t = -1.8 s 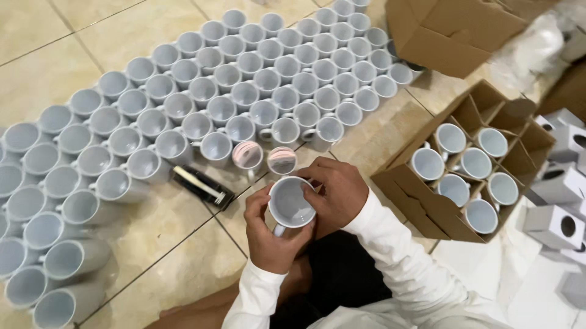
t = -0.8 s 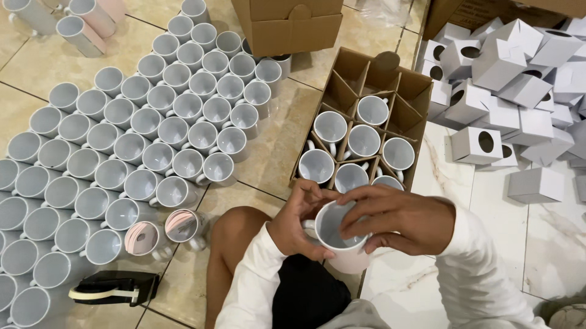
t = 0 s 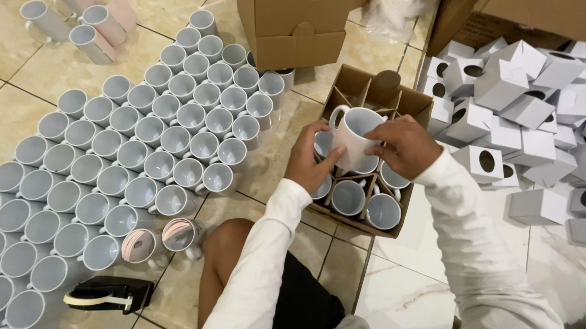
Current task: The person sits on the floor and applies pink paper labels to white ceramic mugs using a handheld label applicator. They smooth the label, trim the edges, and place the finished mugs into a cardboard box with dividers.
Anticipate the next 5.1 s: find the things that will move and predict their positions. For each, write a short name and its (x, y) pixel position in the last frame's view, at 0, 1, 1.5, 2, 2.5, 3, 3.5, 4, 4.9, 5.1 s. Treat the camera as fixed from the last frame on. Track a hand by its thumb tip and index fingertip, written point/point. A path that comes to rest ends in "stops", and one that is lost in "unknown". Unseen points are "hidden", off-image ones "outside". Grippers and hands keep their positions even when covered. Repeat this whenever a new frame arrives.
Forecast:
white ceramic mug with pink label: (357, 137) (345, 98) (343, 101) (340, 114) (342, 115) (342, 115) hidden hidden hidden hidden
white ceramic mug: outside outside outside outside outside outside outside outside (194, 278) (190, 293)
left hand: (343, 149)/(327, 130) (331, 145)/(326, 120) (330, 147)/(326, 126) (331, 145)/(327, 127) (329, 140)/(326, 121) (133, 300)/(118, 283) outside outside outside outside
right hand: (366, 154)/(364, 141) (352, 105)/(350, 94) (350, 108)/(349, 97) (347, 133)/(336, 131) (334, 132)/(329, 122) (137, 289)/(119, 280) outside outside (127, 308)/(152, 300) outside/(116, 321)

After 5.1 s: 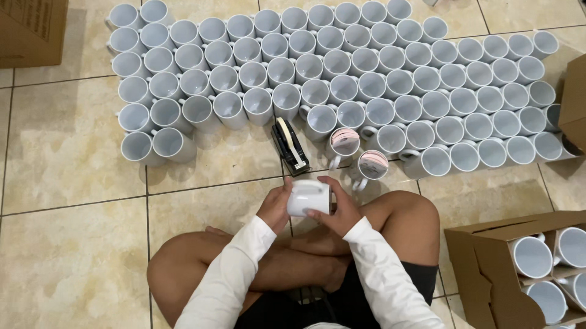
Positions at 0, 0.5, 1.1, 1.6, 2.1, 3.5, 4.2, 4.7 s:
white ceramic mug: (309, 198) (309, 185) (315, 182) (309, 176) (316, 177) (322, 185) (318, 187) (314, 187)
pink paper label: hidden hidden (349, 135) (305, 165) (304, 175) (310, 182) (310, 185) (304, 185)
left hand: (290, 177)/(308, 190) (297, 179)/(298, 179) (295, 174)/(300, 178) (291, 176)/(298, 171) (297, 185)/(299, 176) (310, 206)/(294, 161) (305, 204)/(297, 171) (297, 206)/(288, 171)
right hand: (309, 209)/(320, 173) (349, 149)/(351, 135) (361, 131)/(364, 131) (284, 200)/(288, 170) (304, 190)/(310, 165) (321, 199)/(331, 173) (317, 203)/(326, 175) (311, 201)/(318, 173)

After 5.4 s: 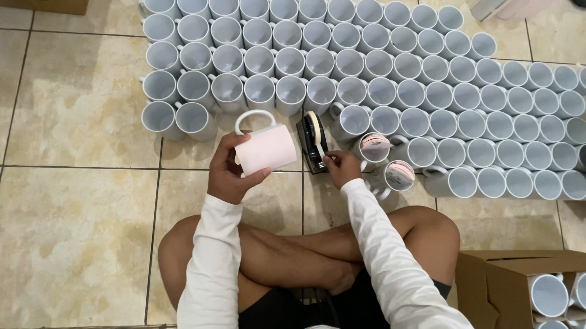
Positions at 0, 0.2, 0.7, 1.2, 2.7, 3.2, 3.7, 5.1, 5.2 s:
white ceramic mug: (266, 150) (267, 149) (272, 152) (286, 157) (292, 170) (275, 152) (273, 152) (280, 154) (280, 154)
pink paper label: (266, 151) (268, 151) (273, 154) (288, 159) (290, 175) (275, 154) (274, 153) (282, 156) (282, 156)
left hand: (268, 170)/(246, 140) (269, 169)/(246, 139) (275, 173)/(254, 142) (288, 181)/(273, 146) (293, 191)/(288, 161) (279, 175)/(257, 142) (276, 173)/(256, 138) (284, 177)/(266, 144) (284, 178)/(266, 143)
right hand: (324, 157)/(327, 155) (326, 157)/(326, 156) (327, 173)/(341, 165) (335, 152)/(342, 133) (291, 149)/(297, 140) (344, 158)/(346, 153) (323, 159)/(327, 157) (329, 172)/(340, 166) (329, 176)/(338, 171)

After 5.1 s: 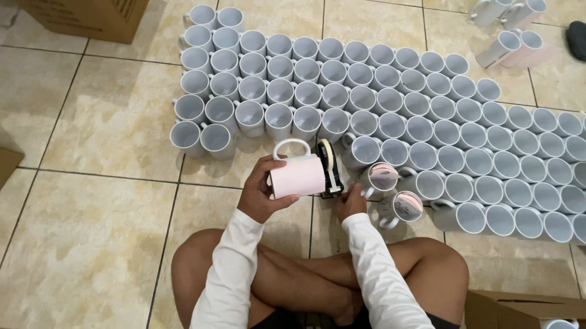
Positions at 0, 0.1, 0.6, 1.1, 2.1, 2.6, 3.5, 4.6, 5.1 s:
white ceramic mug: (297, 176) (297, 177) (301, 172) (304, 173) (314, 175) (338, 190) (324, 192) (331, 196) (321, 186)
pink paper label: (298, 178) (298, 179) (302, 173) (307, 174) (315, 177) (339, 191) hidden hidden hidden
pink paper label: hidden hidden hidden hidden hidden hidden hidden (414, 203) (333, 181)
left hand: (298, 199)/(284, 167) (298, 199)/(284, 166) (305, 195)/(288, 164) (309, 197)/(294, 165) (315, 199)/(298, 164) (335, 214)/(311, 181) (317, 187)/(320, 189) (329, 202)/(329, 197) (320, 192)/(327, 188)
right hand: (339, 198)/(350, 192) (339, 202)/(348, 197) (321, 201)/(343, 200) (313, 188)/(342, 188) (321, 193)/(336, 179) (331, 212)/(348, 191) (337, 210)/(346, 190) (424, 201)/(428, 199) (317, 206)/(318, 193)

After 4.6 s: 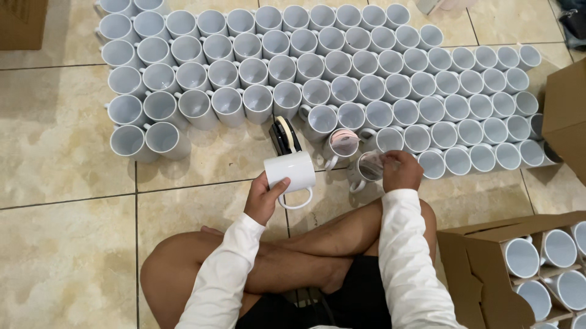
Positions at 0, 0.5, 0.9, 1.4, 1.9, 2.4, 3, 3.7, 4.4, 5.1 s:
white ceramic mug: (289, 172) (275, 164) (281, 166) (285, 169) (286, 171) (292, 171) (285, 173) (284, 175) (282, 176) (252, 163)
pink paper label: (375, 163) (283, 156) (287, 164) (287, 171) (287, 173) (294, 172) (288, 174) (287, 176) (285, 177) (252, 163)
left hand: (289, 179)/(288, 173) (275, 170)/(282, 165) (272, 174)/(280, 167) (276, 176)/(285, 172) (278, 179)/(285, 176) (262, 167)/(260, 170) (284, 199)/(272, 158) (283, 208)/(268, 158) (282, 200)/(266, 163) (256, 183)/(231, 154)
right hand: (384, 159)/(388, 156) (273, 185)/(271, 172) (288, 175)/(292, 149) (298, 186)/(295, 159) (303, 189)/(300, 160) (306, 189)/(308, 164) (304, 188)/(303, 159) (302, 191)/(300, 159) (303, 191)/(299, 160) (305, 159)/(304, 158)

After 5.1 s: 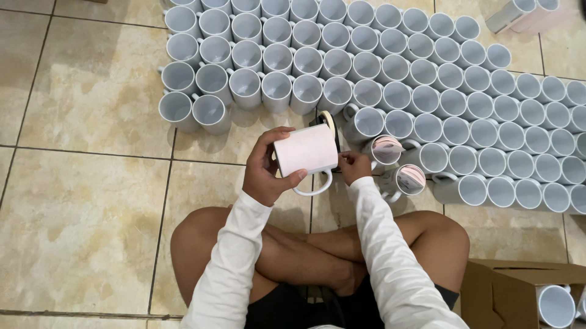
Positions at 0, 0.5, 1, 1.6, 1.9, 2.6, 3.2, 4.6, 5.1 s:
white ceramic mug: (306, 152) (306, 150) (310, 156) (323, 170) (326, 175) (308, 152) (298, 145) stops
pink paper label: (306, 152) (306, 150) (312, 157) (323, 176) (328, 181) (312, 154) (302, 146) stops
left hand: (306, 173)/(287, 139) (306, 172)/(286, 136) (312, 182)/(295, 144) (326, 195)/(323, 161) (329, 197)/(330, 168) (313, 174)/(297, 139) (306, 168)/(283, 137) stops
right hand: (340, 158)/(339, 156) (340, 168)/(350, 162) (344, 168)/(350, 159) (332, 158)/(333, 153) (331, 155)/(346, 135) (353, 161)/(356, 147) (340, 157)/(342, 155) (306, 165)/(339, 160) (310, 163)/(337, 152)

